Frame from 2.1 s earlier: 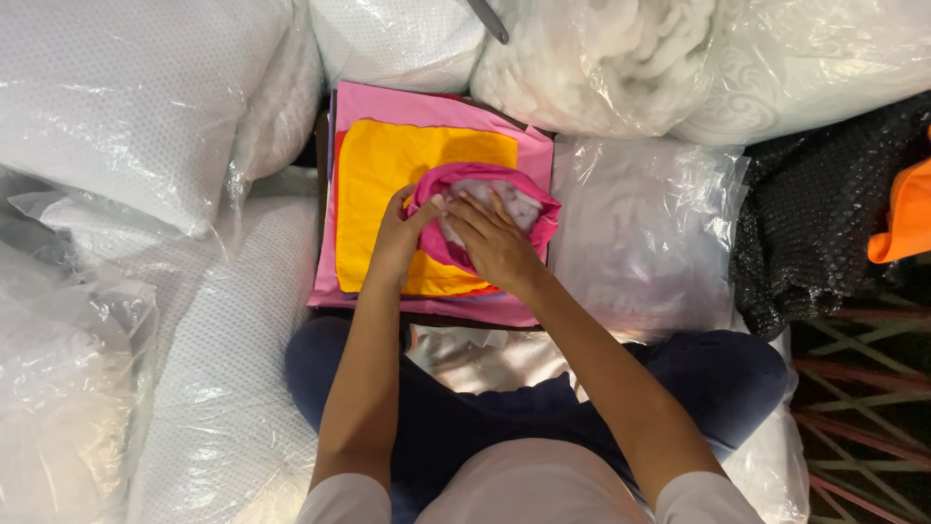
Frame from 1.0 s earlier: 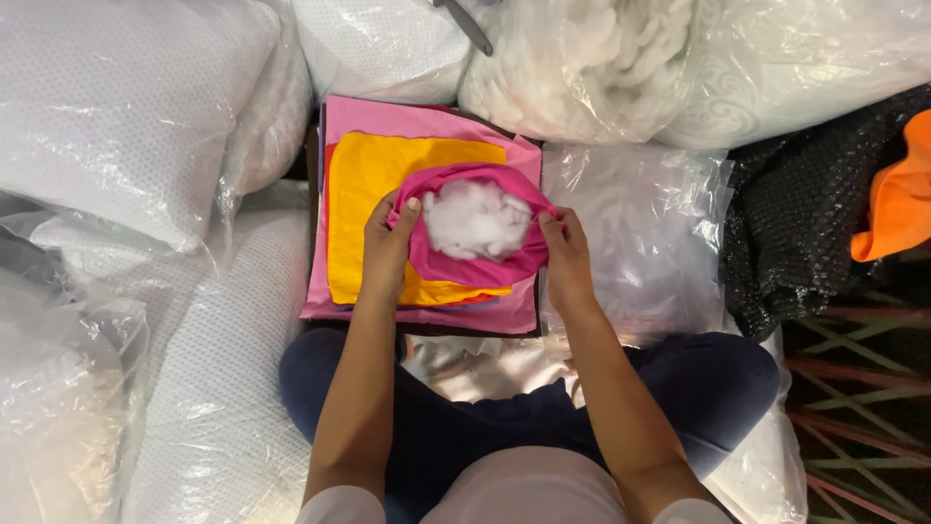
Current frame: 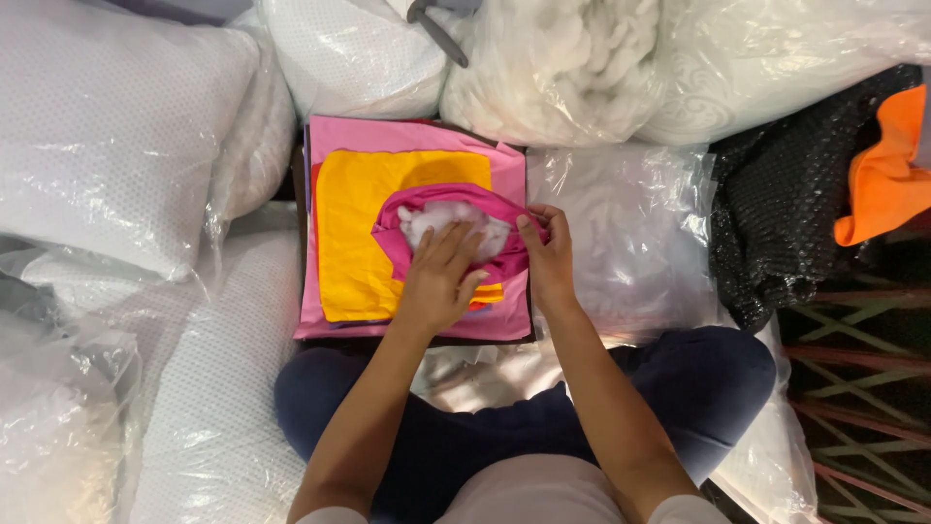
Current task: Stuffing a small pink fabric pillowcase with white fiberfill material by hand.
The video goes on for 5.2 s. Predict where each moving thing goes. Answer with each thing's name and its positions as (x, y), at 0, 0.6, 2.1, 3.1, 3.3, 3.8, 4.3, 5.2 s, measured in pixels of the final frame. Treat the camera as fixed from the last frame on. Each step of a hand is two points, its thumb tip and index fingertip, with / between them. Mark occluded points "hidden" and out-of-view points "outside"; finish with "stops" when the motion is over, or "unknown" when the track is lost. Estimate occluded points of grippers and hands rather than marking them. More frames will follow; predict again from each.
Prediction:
clump of white fiberfill: hidden hidden (626, 18) (463, 206) (427, 198) (417, 193) (419, 188) (382, 191)
left hand: (490, 271)/(486, 233) (424, 227)/(414, 215) (401, 198)/(382, 176) (450, 223)/(443, 202) (415, 217)/(410, 194) (416, 205)/(396, 184) (404, 200)/(377, 174) (400, 212)/(368, 190)
right hand: (520, 215)/(530, 206) (531, 208)/(535, 205) (645, 71)/(653, 66) (521, 213)/(516, 213) (585, 185)/(584, 188) (469, 204)/(482, 194) (483, 199)/(485, 179) (545, 159)/(548, 138)

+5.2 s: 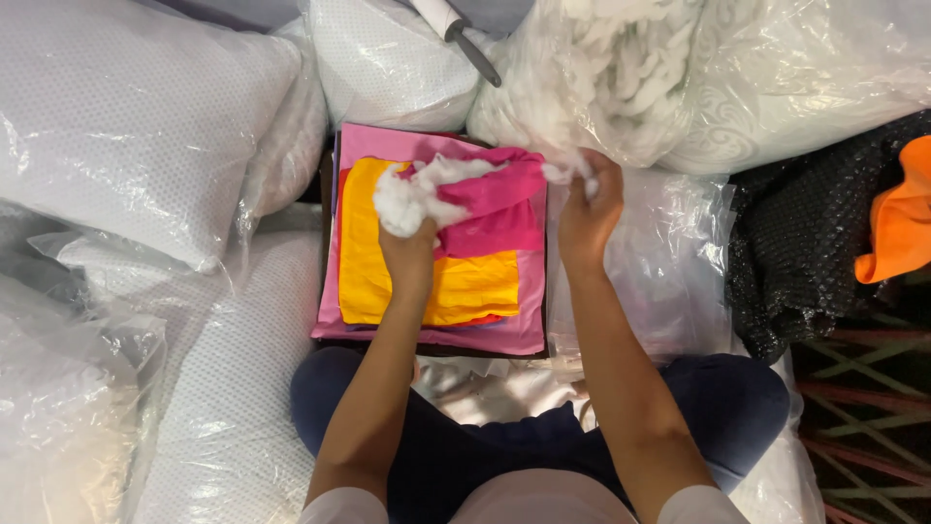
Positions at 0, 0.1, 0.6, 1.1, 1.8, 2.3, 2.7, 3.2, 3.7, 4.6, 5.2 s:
small magenta fabric pillowcase: (487, 207) (487, 207) (489, 233) (490, 253) (490, 249) (479, 249) stops
clump of white fiberfill: (415, 196) (409, 194) (412, 195) (434, 218) (422, 217) (442, 219) (422, 215) (424, 214) (407, 214) (386, 210) (446, 228)
left hand: (431, 218)/(400, 195) (425, 217)/(393, 195) (437, 217)/(410, 190) (460, 241)/(436, 209) (453, 239)/(428, 209) (477, 249)/(450, 205) (453, 238)/(430, 211) (457, 225)/(443, 197) (448, 229)/(423, 201) (428, 215)/(395, 194) (488, 251)/(462, 214)
right hand: (577, 177)/(581, 156) (539, 167)/(532, 151) (516, 270)/(513, 255) (482, 288)/(494, 240) (521, 255)/(516, 229) (491, 231)/(476, 215) (555, 199)/(546, 200) (470, 245)/(470, 233) (559, 204)/(562, 206) (562, 205)/(559, 210) (483, 239)/(494, 233)

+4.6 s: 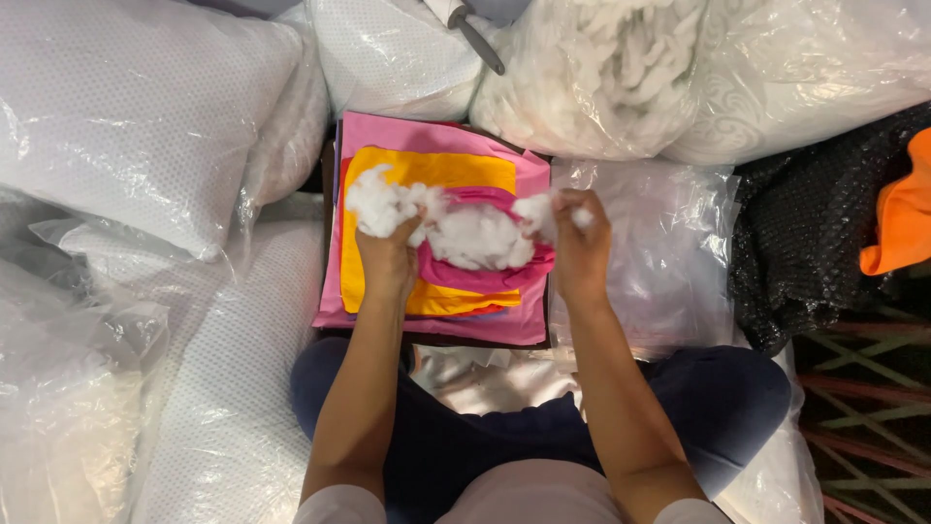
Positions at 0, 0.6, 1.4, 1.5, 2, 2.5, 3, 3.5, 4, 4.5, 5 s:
clump of white fiberfill: (386, 202) (446, 219) (388, 199) (367, 198) (402, 204) (414, 211) (416, 212) (400, 206) (411, 212) (392, 207) (386, 210)
left hand: (427, 207)/(394, 186) (487, 243)/(462, 206) (412, 196)/(437, 205) (392, 192)/(400, 198) (435, 217)/(417, 202) (434, 220)/(435, 216) (441, 219)/(416, 199) (434, 220)/(424, 213) (441, 230)/(435, 222) (422, 216)/(418, 216) (418, 218)/(393, 210)
right hand: (562, 196)/(559, 202) (482, 231)/(494, 224) (512, 213)/(523, 206) (522, 215)/(532, 209) (478, 244)/(474, 222) (487, 235)/(483, 211) (526, 207)/(523, 193) (447, 247)/(442, 224) (450, 243)/(448, 245) (467, 284)/(470, 255) (511, 265)/(525, 247)

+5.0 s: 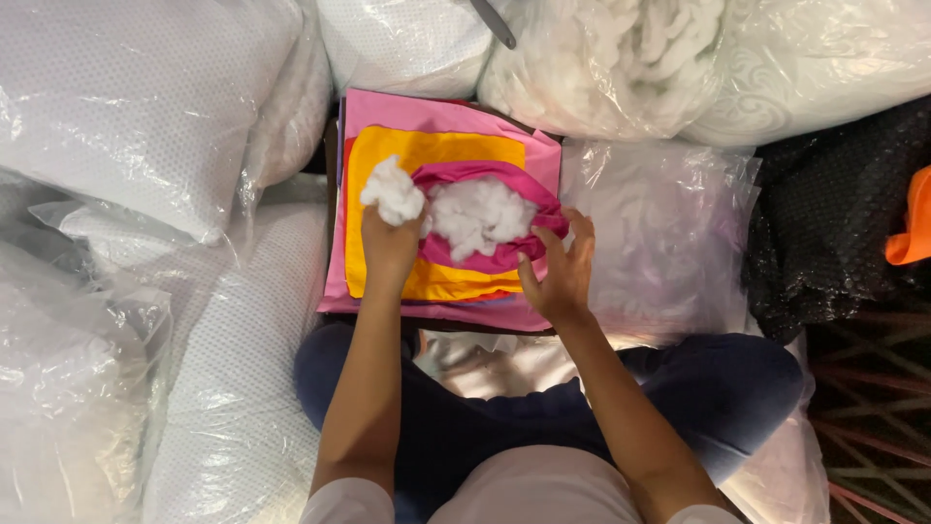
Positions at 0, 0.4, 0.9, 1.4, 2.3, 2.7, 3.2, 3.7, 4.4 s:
clump of white fiberfill: (391, 191) (472, 223) (453, 203) (485, 215) (487, 232) (490, 219) (482, 215) (437, 186) (493, 218)
left hand: (425, 199)/(399, 190) (489, 244)/(498, 218) (474, 230)/(475, 202) (503, 244)/(502, 217) (507, 277)/(499, 222) (463, 219)/(475, 209) (487, 229)/(488, 202) (454, 197)/(443, 180) (471, 219)/(482, 217)
right hand: (520, 250)/(535, 232) (534, 252)/(537, 248) (541, 257)/(545, 253) (533, 263)/(538, 248) (496, 238)/(500, 202) (541, 212)/(546, 205) (498, 224)/(501, 194) (565, 193)/(573, 176) (551, 201)/(548, 192)

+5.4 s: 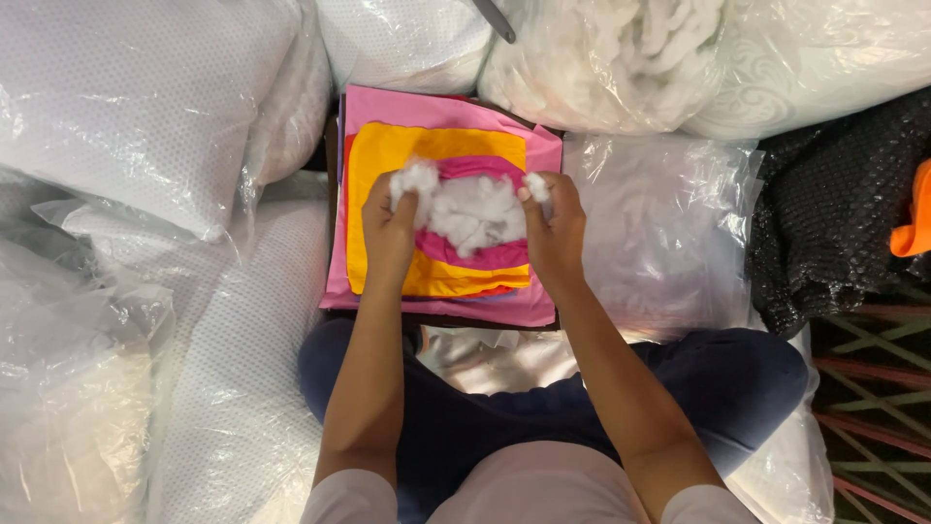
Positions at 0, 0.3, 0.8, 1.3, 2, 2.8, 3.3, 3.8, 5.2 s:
small magenta fabric pillowcase: (473, 213) (478, 214) (485, 215) (487, 219) (529, 220) (598, 225) (584, 226) stops
clump of white fiberfill: (415, 183) (409, 191) (406, 193) (407, 197) (451, 197) (502, 206) (489, 205) (490, 204) (511, 212)
left hand: (411, 194)/(421, 176) (407, 204)/(405, 192) (408, 204)/(408, 195) (408, 207)/(412, 195) (454, 202)/(455, 194) (509, 216)/(504, 200) (494, 216)/(490, 203) (504, 215)/(490, 195) (495, 227)/(497, 197)
right hand: (527, 185)/(530, 179) (478, 221)/(467, 189) (462, 262)/(464, 221) (466, 274)/(479, 247) (570, 251)/(588, 250) (576, 264)/(585, 227) (571, 261)/(562, 248) (567, 283)/(567, 244) (631, 229)/(623, 222)

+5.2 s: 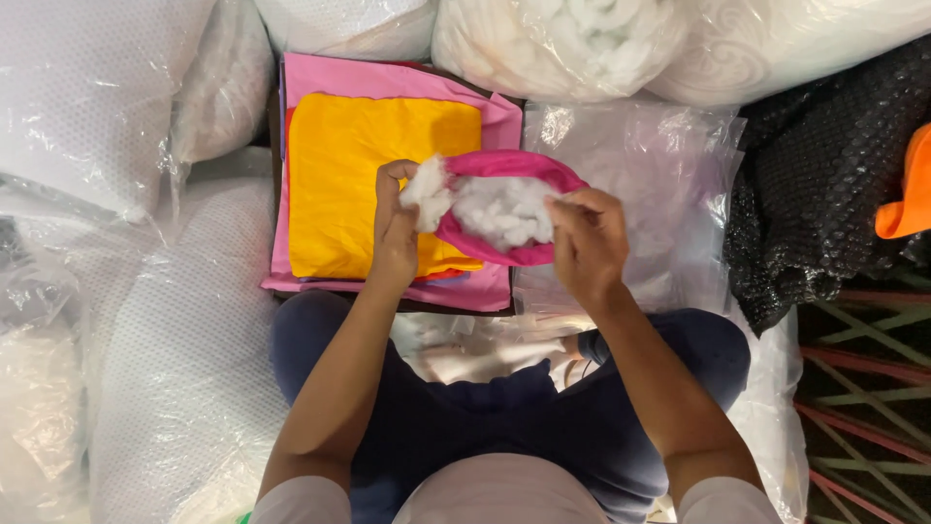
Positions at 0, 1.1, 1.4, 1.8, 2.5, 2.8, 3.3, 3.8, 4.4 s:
clump of white fiberfill: (426, 191) (483, 218) (443, 203) (481, 219) (480, 202) (480, 218) (393, 181) (422, 198) (402, 188)
left hand: (407, 208)/(410, 174) (471, 217)/(470, 201) (453, 206)/(443, 188) (474, 219)/(464, 202) (467, 207)/(452, 179) (481, 224)/(474, 205) (399, 183)/(391, 175) (441, 201)/(432, 187) (422, 191)/(419, 186)
right hand: (558, 209)/(547, 202) (539, 201)/(535, 206) (573, 182)/(572, 171) (523, 216)/(520, 209) (489, 233)/(505, 197) (514, 227)/(514, 213) (532, 202)/(531, 194) (473, 228)/(454, 204) (472, 241)/(459, 217)

